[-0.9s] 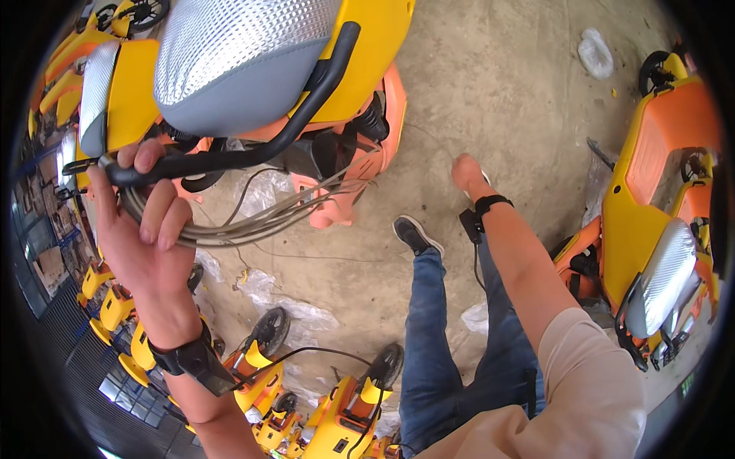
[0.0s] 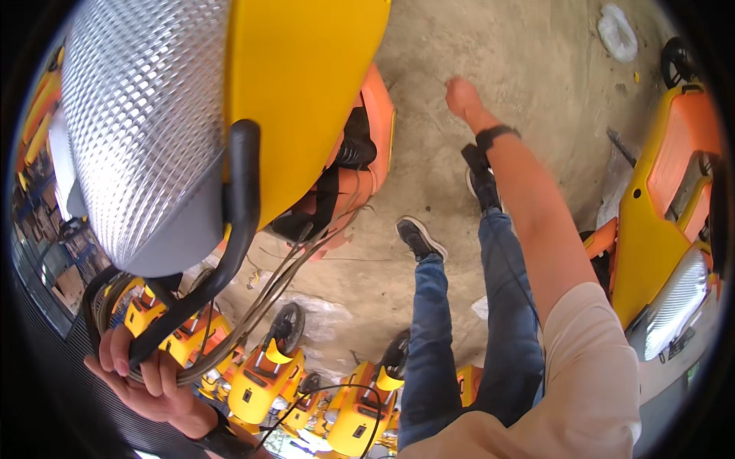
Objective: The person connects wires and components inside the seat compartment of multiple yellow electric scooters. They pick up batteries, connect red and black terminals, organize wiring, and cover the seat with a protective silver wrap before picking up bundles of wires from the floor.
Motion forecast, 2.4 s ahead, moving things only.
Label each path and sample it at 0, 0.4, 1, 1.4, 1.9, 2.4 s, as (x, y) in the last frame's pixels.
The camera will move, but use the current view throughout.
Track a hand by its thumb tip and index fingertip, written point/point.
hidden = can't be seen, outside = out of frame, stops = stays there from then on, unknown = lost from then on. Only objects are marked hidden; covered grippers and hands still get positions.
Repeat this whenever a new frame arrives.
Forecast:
bundle of gray wires: (178, 376) (179, 368) (195, 373) (189, 375) (234, 396) (381, 373)
single thin gray wire: (436, 134) (430, 127) (502, 98) (561, 80) (520, 200) hidden
left hand: (92, 356)/(115, 364) (97, 336)/(119, 338) (115, 353)/(143, 359) (126, 355)/(143, 347) (225, 387)/(235, 385) (371, 360)/(395, 351)
right hand: (446, 92)/(450, 92) (436, 159)/(434, 154) (471, 91)/(472, 92) (559, 82)/(557, 83) (523, 200)/(513, 198) (415, 389)/(418, 383)

